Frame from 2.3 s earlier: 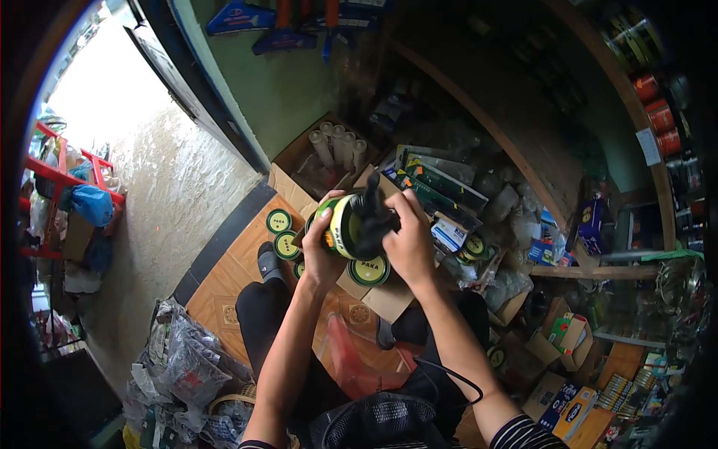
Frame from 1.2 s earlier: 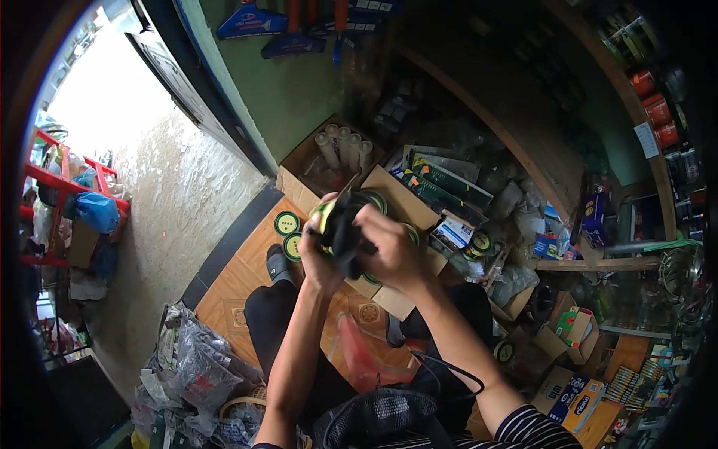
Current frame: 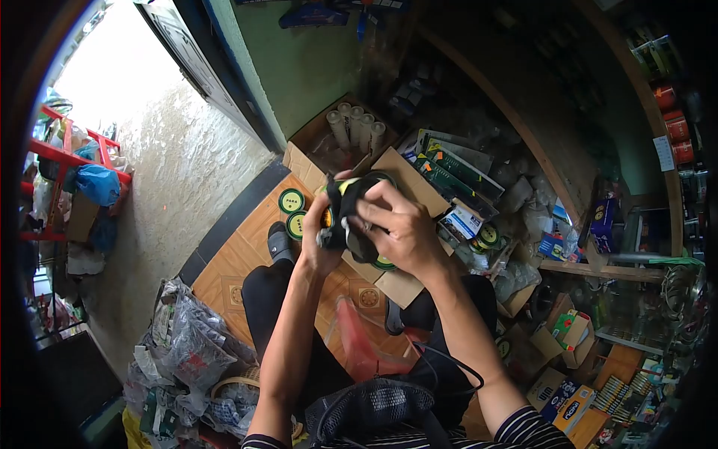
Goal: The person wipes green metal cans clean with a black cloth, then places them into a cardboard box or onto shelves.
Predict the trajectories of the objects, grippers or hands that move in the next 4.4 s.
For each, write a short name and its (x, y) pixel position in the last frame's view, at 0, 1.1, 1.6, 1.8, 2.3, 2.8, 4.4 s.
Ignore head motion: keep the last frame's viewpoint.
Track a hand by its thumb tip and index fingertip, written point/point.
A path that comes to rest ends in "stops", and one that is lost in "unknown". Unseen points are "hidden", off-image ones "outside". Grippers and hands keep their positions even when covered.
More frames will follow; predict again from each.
green and yellow metal can: (350, 209) (350, 219) (339, 244) (335, 223) (521, 269) (512, 248) (503, 251)
black cloth: (350, 219) (354, 222) (379, 199) (402, 212) (455, 246) (341, 195) (404, 352)
left hand: (323, 185)/(346, 173) (328, 195)/(356, 185) (292, 206)/(346, 180) (301, 206)/(337, 188) (445, 248)/(450, 229) (328, 200)/(328, 191) (365, 346)/(373, 333)
right hand: (360, 222)/(353, 205) (367, 219)/(360, 200) (377, 201)/(371, 183) (373, 248)/(390, 175) (507, 286)/(523, 239) (519, 242)/(517, 247) (406, 353)/(397, 330)

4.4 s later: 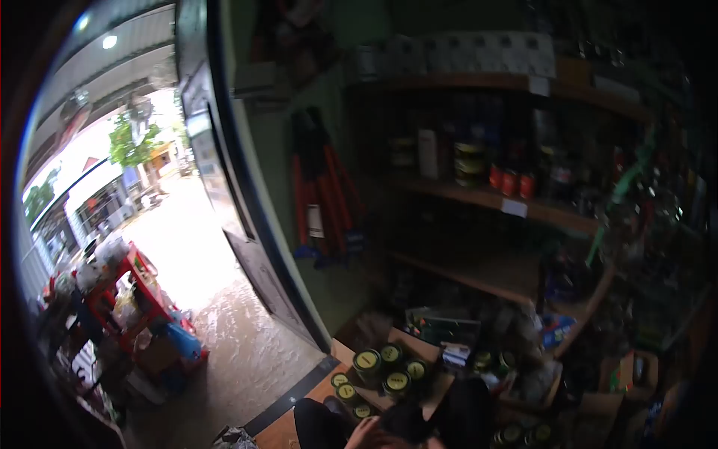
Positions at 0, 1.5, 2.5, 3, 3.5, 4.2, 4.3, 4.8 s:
black cloth: (404, 421) (391, 424) (371, 448) (379, 445) (371, 442) (381, 374) (373, 368) (334, 331)
left hand: (375, 419)/(385, 417) (393, 442)/(394, 434) (389, 445)/(389, 439) (413, 442)/(409, 437) (393, 436)/(387, 434) (408, 381)/(403, 382) (401, 372)/(398, 372) (350, 326)/(351, 322)
right hand: (397, 411)/(391, 400) (378, 440)/(373, 439) outside outside/(417, 447) outside (365, 413)/(369, 405) (357, 408)/(360, 400) (431, 248)/(433, 242)

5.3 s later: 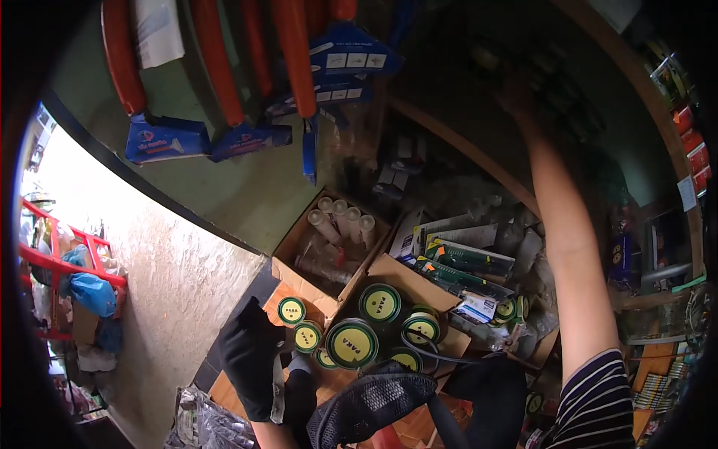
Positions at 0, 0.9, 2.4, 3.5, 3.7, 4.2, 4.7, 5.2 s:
black cloth: (251, 356) (252, 362) outside outside outside outside outside outside
left hand: (275, 336)/(271, 330) (265, 335)/(260, 342) outside outside outside outside outside outside
right hand: (497, 79)/(503, 56) (489, 98)/(502, 86) outside outside/(529, 440) outside/(534, 437) outside/(545, 432) outside/(507, 446) outside

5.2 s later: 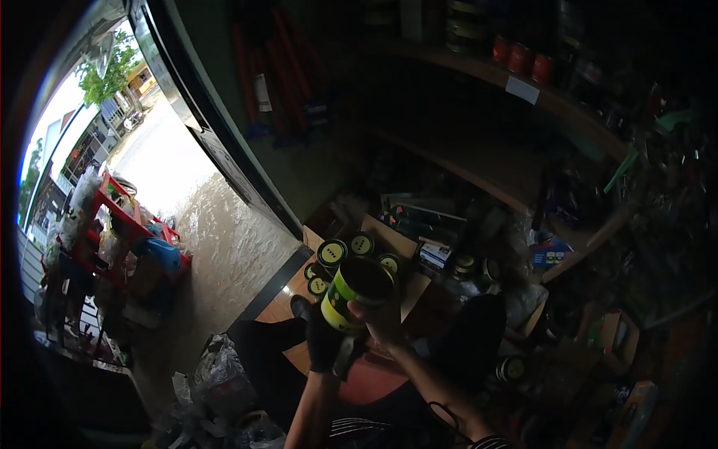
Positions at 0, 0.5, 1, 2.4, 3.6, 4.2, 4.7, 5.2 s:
black cloth: (326, 342) (323, 334) (332, 328) (354, 318) (338, 302) (337, 310) (378, 324) (358, 286)
green and yellow metal can: (357, 295) (352, 293) (360, 297) hidden (313, 301) (314, 296) (335, 316) (350, 327)
left hand: (323, 300)/(345, 288) (343, 305)/(329, 291) (352, 309)/(345, 283) (305, 291)/(334, 276) (318, 311)/(306, 281) (314, 307)/(297, 275) (309, 310)/(308, 281) (322, 316)/(339, 296)
right hand: (346, 306)/(375, 265) (341, 317)/(372, 257) (353, 308)/(374, 263) (354, 311)/(351, 287) (336, 332)/(352, 279) (329, 340)/(346, 286) (359, 296)/(346, 288) (370, 287)/(348, 277)

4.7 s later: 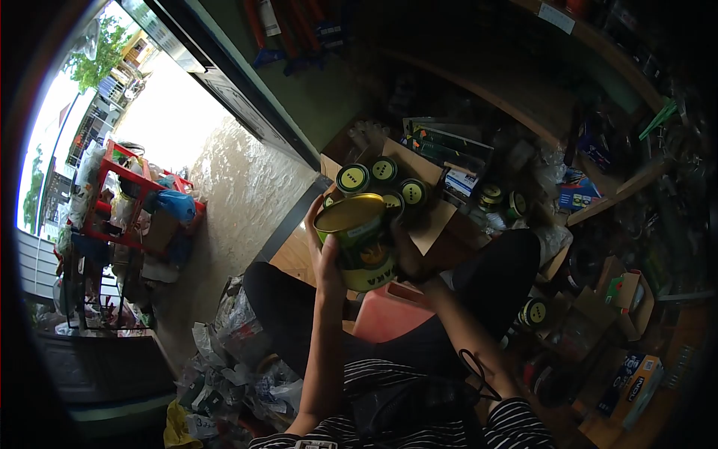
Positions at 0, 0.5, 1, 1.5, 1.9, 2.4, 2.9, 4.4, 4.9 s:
black cloth: (406, 249) (385, 205) (385, 247) (383, 258) (380, 244) (374, 245) (350, 251) (369, 237) (350, 253)
green and yellow metal can: (359, 240) (376, 253) (354, 240) (349, 243) (359, 256) (346, 227) (335, 218) (358, 249) (348, 247)
left hand: (329, 233)/(328, 202) (344, 240)/(363, 219) (348, 216)/(342, 214) (305, 221)/(326, 218) (366, 236)/(342, 222) (339, 216)/(319, 212) (290, 228)/(323, 205) (386, 267)/(354, 217) (377, 286)/(357, 241)
right hand: (386, 217)/(371, 210) (399, 205)/(373, 196) (380, 224)/(377, 205) (371, 216)/(351, 224) (379, 212)/(364, 211) (371, 231)/(372, 213) (330, 278)/(338, 233) (373, 277)/(369, 251) (346, 279)/(362, 268)

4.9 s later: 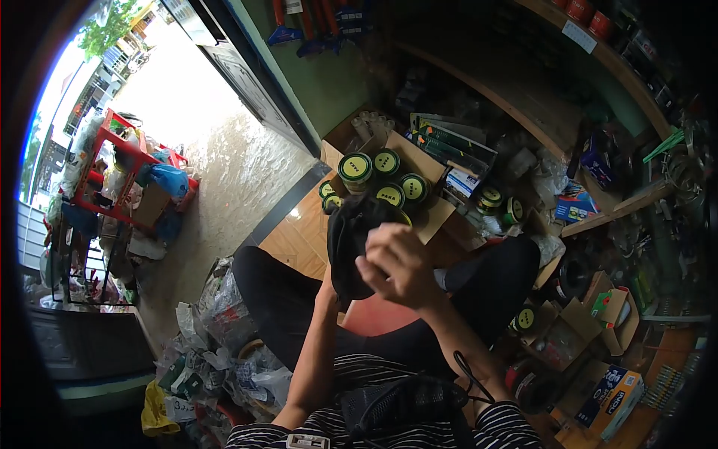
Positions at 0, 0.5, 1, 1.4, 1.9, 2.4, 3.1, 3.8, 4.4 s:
black cloth: (357, 241) (364, 224) (371, 234) (364, 231) (369, 242) (407, 241) (385, 224) (387, 227) (388, 230)
green and yellow metal can: (352, 235) (342, 232) (337, 236) (334, 240) (356, 248) (382, 257) (348, 242) (349, 226) (465, 203)
left hand: (376, 278)/(359, 230) (370, 257)/(346, 201) (368, 255)/(353, 222) (356, 261)/(339, 216) (382, 261)/(375, 222) (395, 277)/(370, 208) (307, 237)/(346, 213) (326, 228)/(340, 214) (372, 246)/(371, 231)
right hand: (351, 268)/(369, 258) (369, 248)/(382, 213) (364, 249)/(368, 216) (373, 254)/(376, 231) (366, 253)/(374, 242) (403, 235)/(397, 221) (381, 229)/(374, 225) (351, 267)/(382, 206) (460, 214)/(483, 197)

